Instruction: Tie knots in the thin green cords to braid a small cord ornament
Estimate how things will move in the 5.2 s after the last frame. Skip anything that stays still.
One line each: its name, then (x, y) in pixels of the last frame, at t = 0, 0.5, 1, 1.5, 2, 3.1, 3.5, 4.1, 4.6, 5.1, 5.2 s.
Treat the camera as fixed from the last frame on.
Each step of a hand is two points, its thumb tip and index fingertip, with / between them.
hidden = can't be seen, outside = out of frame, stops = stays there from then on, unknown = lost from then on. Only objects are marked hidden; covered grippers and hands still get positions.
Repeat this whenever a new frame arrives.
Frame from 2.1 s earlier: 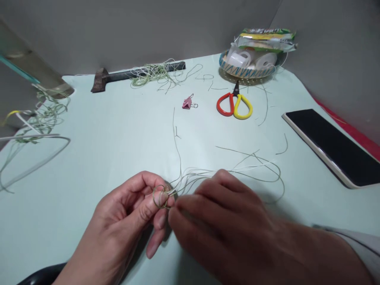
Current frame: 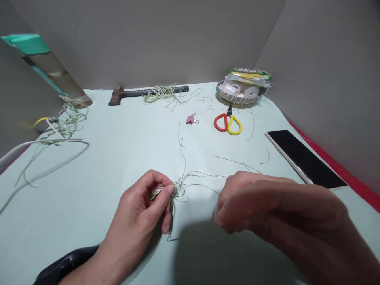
left hand: (176, 181)/(173, 193) (176, 186)/(173, 195) (176, 189)/(175, 196) (176, 189)/(176, 198) (177, 187)/(176, 196) (175, 177)/(170, 187) (177, 177)/(172, 190) (174, 182)/(174, 194) (177, 182)/(176, 193) (181, 185)/(178, 196) (181, 186)/(177, 197)
right hand: (220, 207)/(217, 235) (185, 211)/(190, 189) (183, 197)/(186, 192) (187, 190)/(187, 189) (185, 191)/(194, 193) unknown

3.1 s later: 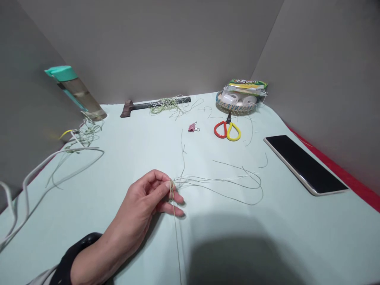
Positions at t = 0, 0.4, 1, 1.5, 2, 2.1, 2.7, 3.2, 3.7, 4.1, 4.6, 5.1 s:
braided green and white cord ornament: (172, 186) (173, 186) (175, 188) (176, 189) (181, 188) (181, 188) (178, 190) (175, 188) (175, 188) (175, 190) stops
left hand: (176, 179)/(172, 188) (178, 179)/(174, 191) (176, 184)/(176, 194) (178, 184)/(177, 193) (182, 186)/(179, 196) (181, 188)/(179, 197) (181, 185)/(182, 196) (175, 182)/(178, 190) (177, 183)/(179, 190) (178, 184)/(179, 192) stops

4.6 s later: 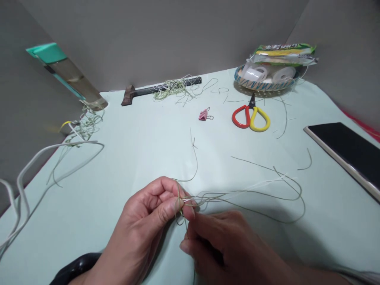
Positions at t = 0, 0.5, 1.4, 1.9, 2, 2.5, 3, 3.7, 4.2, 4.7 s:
right hand: (191, 245)/(203, 253) (192, 245)/(193, 262) (193, 189)/(179, 201) (193, 187)/(184, 202) (193, 187)/(185, 202) (192, 178)/(190, 188) (204, 169)/(200, 176) (220, 152)/(206, 156) (181, 151)/(168, 153) (191, 188)/(198, 213)

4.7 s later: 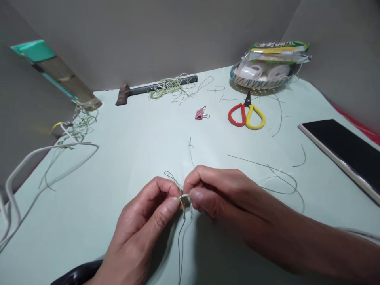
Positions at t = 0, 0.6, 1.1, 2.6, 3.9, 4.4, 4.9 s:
braided green and white cord ornament: (181, 198) (185, 201) (187, 205) (184, 201) (182, 201) (188, 203) (187, 203)
left hand: (178, 191)/(178, 204) (185, 193)/(184, 207) (193, 196)/(189, 213) (181, 193)/(182, 208) (182, 190)/(184, 209) (187, 198)/(186, 215) (185, 196)/(183, 215)
right hand: (187, 189)/(195, 213) (184, 201)/(195, 206) (179, 203)/(188, 204) (187, 247)/(199, 250) (181, 195)/(185, 199) (191, 191)/(198, 194) (197, 186)/(205, 191)

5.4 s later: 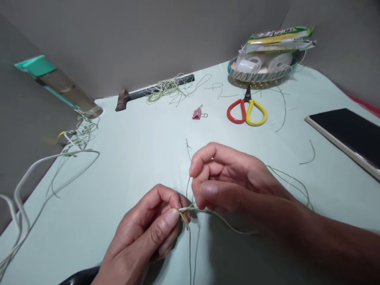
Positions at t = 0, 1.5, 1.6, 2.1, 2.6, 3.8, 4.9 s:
braided green and white cord ornament: (181, 211) (192, 215) (192, 214) (182, 205) (181, 210) (169, 201) (173, 206)
left hand: (180, 204)/(183, 217) (195, 213)/(193, 226) (195, 212)/(191, 226) (182, 201)/(182, 218) (182, 203)/(182, 219) (172, 194)/(174, 212) (175, 197)/(178, 219)
right hand: (189, 191)/(197, 181) (185, 176)/(193, 176) (187, 176)/(189, 170) (190, 219)/(194, 236) (184, 223)/(184, 236) (194, 249)/(185, 263) (191, 266)/(189, 280)

